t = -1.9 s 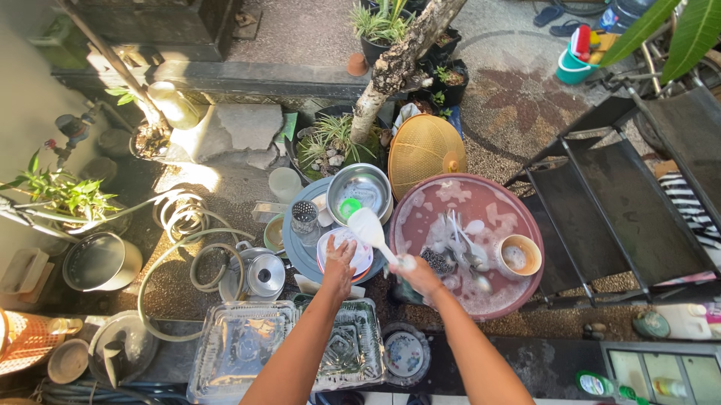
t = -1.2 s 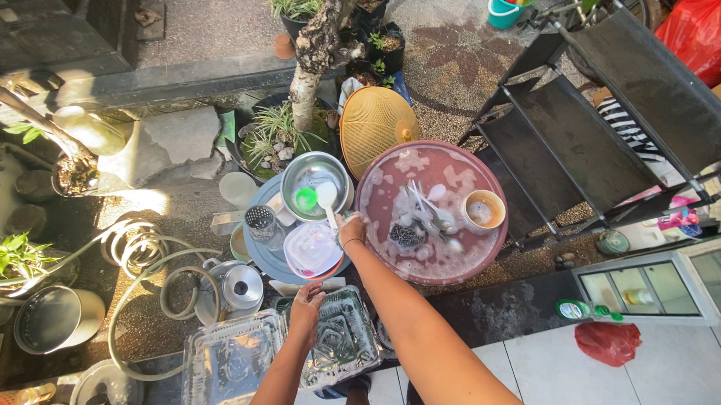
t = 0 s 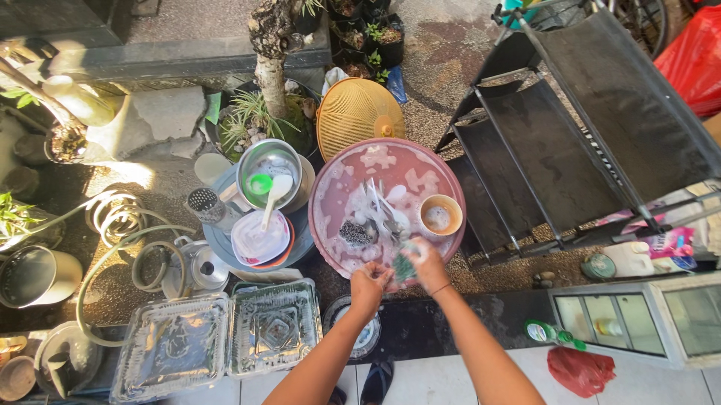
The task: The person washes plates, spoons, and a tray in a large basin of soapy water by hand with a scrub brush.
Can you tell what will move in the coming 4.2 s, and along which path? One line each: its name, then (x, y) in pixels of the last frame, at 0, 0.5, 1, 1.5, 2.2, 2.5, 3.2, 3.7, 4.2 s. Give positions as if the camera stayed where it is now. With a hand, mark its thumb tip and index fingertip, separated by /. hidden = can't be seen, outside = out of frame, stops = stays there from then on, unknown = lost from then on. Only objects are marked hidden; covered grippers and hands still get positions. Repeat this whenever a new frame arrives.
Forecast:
green scouring pad: (403, 266) (439, 220) (419, 235) (402, 248) (376, 270) (370, 276) (395, 231) (362, 286) (380, 283)
bunch of metal spoons: (389, 223) (389, 223) (389, 223) (381, 231) (367, 248) (349, 279) (316, 235) (351, 253) (363, 255)
left hand: (392, 273)/(389, 273) (364, 288)/(366, 283) (352, 309)/(354, 305) (353, 311)/(355, 307) (369, 237)/(389, 248) (376, 238)/(381, 242) (338, 225)/(348, 233) (365, 246)/(362, 239) (371, 248)/(373, 247)
right hand: (406, 249)/(409, 242) (444, 216)/(440, 208) (388, 226)/(394, 223) (393, 229)/(398, 225) (369, 278)/(362, 268) (356, 289)/(350, 278) (374, 243)/(378, 241) (361, 261)/(365, 258) (371, 251)/(379, 242)

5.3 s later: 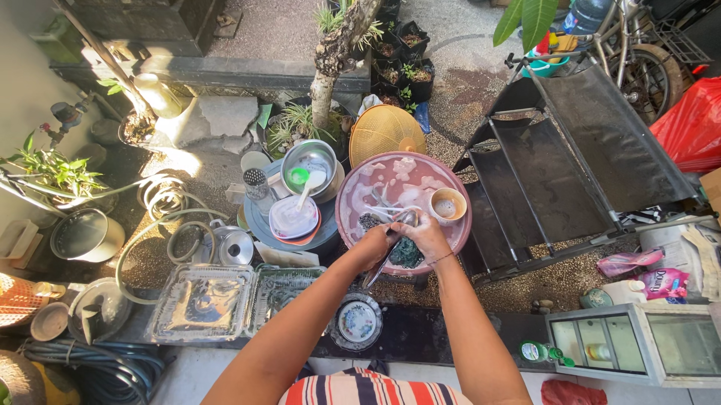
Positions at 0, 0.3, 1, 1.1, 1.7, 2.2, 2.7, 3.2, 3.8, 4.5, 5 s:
green scouring pad: (406, 253) (409, 252) (386, 238) (380, 237) (369, 216) (384, 214) (382, 222) (379, 234) (355, 227) (377, 197) (363, 210)
bunch of metal spoons: (389, 243) (390, 251) (374, 224) (366, 219) (330, 203) (367, 216) (368, 216) (367, 225) (350, 237) (353, 229) (359, 237)
left hand: (398, 236)/(401, 235) (405, 236)/(405, 240) (375, 235)/(375, 243) (366, 229)/(368, 236) (328, 218)/(336, 215) (369, 239)/(373, 237) (376, 238)/(378, 236) (374, 245)/(377, 243) (357, 253)/(358, 255) (344, 250)/(351, 251) (346, 256)/(349, 259)
right hand: (396, 226)/(398, 220) (397, 225)/(399, 221) (378, 209)/(383, 205) (375, 209)/(381, 207) (405, 192)/(388, 194) (383, 214)/(382, 204) (391, 219)/(377, 216) (379, 238)/(374, 227) (356, 229)/(349, 221) (367, 205)/(365, 198) (355, 235)/(354, 223)

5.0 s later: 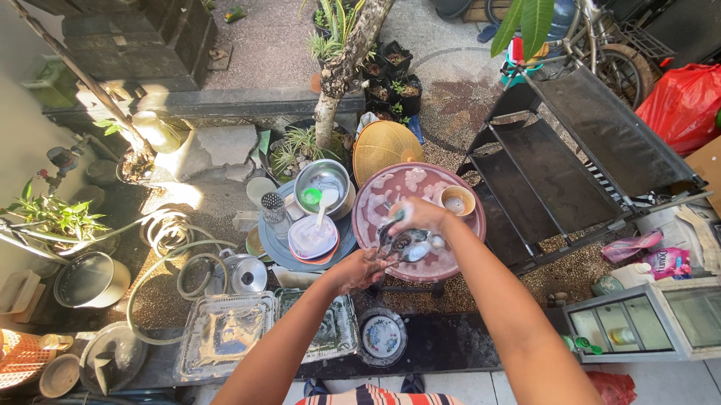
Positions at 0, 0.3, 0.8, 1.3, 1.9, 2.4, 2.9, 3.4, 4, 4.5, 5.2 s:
green scouring pad: (395, 218) (406, 259) (434, 243) (417, 235) (397, 225) (381, 232) (356, 236) hidden hidden (416, 219) (425, 222)
bunch of metal spoons: (395, 245) (405, 275) (405, 252) (406, 237) (384, 230) (357, 229) (325, 221) (333, 196) (327, 191) stops
left hand: (385, 265)/(388, 268) (391, 288)/(397, 290) (410, 272)/(411, 272) (413, 260)/(408, 261) (379, 228)/(375, 225) (352, 225)/(354, 217) (313, 212)/(313, 209) (314, 270)/(314, 262) (320, 284)/(322, 277) (367, 288)/(369, 280) (390, 260)/(389, 259)
right hand: (392, 243)/(387, 232) (411, 277)/(400, 265) (415, 239)/(425, 235) (402, 244)/(401, 232) (399, 235)/(395, 229) (373, 244)/(375, 227) (343, 239)/(351, 229) (338, 216)/(345, 218) (346, 203)/(357, 213) (414, 224)/(413, 220) (428, 221)/(421, 217)

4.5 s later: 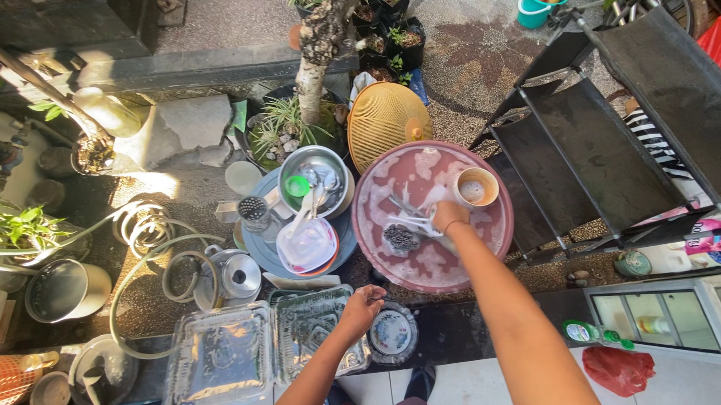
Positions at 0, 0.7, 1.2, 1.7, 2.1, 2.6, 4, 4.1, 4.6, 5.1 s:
green scouring pad: (433, 213) (445, 221) (468, 256) (461, 258) (433, 210) (437, 225) (454, 254) (459, 243) (440, 247) (443, 239)
white plastic spoons: (419, 224) (431, 222) (437, 231) (418, 216) (419, 221) (420, 207) (430, 223) (416, 221) (412, 227) (411, 231)
left hand: (381, 303)/(383, 293) (406, 269)/(404, 266) (427, 220)/(435, 224) (420, 230)/(421, 215) (419, 234)/(419, 223) (431, 240)/(437, 223) (435, 247)/(435, 237) (431, 245)/(432, 237) (422, 247)/(420, 250) (420, 249)/(418, 255)
right hand: (430, 219)/(429, 214) (449, 220)/(440, 215) (453, 269)/(449, 246) (458, 239)/(463, 234) (428, 207)/(435, 204) (431, 224)/(434, 210) (452, 217)/(447, 214) (469, 209)/(461, 210) (432, 252)/(445, 234) (433, 248)/(447, 229)

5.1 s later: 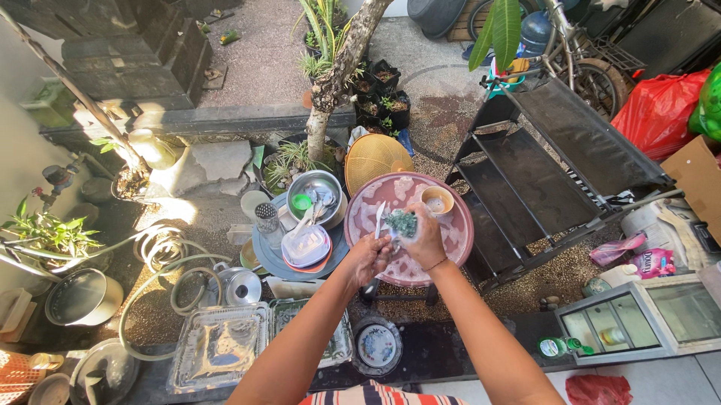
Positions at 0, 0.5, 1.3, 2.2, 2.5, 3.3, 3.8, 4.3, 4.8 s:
green scouring pad: (402, 224) (399, 232) (396, 225) (398, 228) (397, 233) (403, 246) (397, 239) (405, 207) (427, 199)
white plastic spoons: (380, 220) (378, 213) (374, 227) (372, 221) (373, 223) (372, 207) (377, 193) (382, 208) (382, 221)
left hand: (387, 237)/(386, 241) (381, 227)/(382, 225) (381, 245)/(378, 244) (378, 240)/(382, 229) (375, 240)/(380, 242) (382, 225)/(383, 223) (385, 212)/(388, 215) (389, 227)/(393, 221) (383, 236)/(386, 237)
right hand: (395, 232)/(404, 215) (389, 241)/(396, 224) (392, 228)/(399, 211) (399, 216)/(393, 219) (380, 234)/(381, 234) (389, 262)/(398, 238) (383, 249)/(384, 240) (399, 214)/(409, 198) (415, 203)/(422, 192)

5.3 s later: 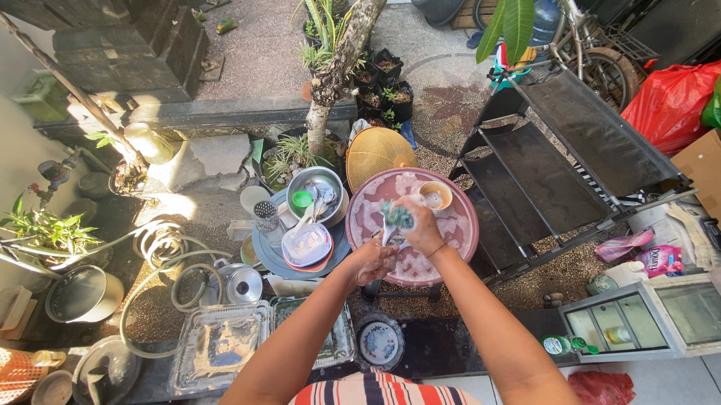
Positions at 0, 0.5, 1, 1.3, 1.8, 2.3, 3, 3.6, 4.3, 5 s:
green scouring pad: (398, 215) (401, 232) (395, 240) (404, 224) (410, 227) (412, 234) (404, 231) (437, 210) (425, 216) (433, 224)
white plastic spoons: (388, 232) (390, 242) (415, 266) (410, 243) (398, 239) (396, 253) (398, 251) (408, 245) (402, 246) (398, 239)
left hand: (395, 249)/(393, 237) (397, 260)/(398, 254) (403, 272)/(408, 272) (399, 248)/(407, 239) (390, 254)/(389, 239) (392, 247)/(403, 251) (396, 261)/(402, 257) (394, 259)/(400, 254) (394, 269)/(399, 250) (391, 257)/(397, 248)
right hand: (386, 226)/(389, 216) (398, 239)/(394, 227) (396, 260)/(385, 245) (398, 242)/(404, 220) (399, 231)/(409, 225) (396, 242)/(399, 232) (390, 231)/(395, 230) (423, 215)/(429, 207) (411, 216)/(415, 212) (414, 229)/(441, 213)

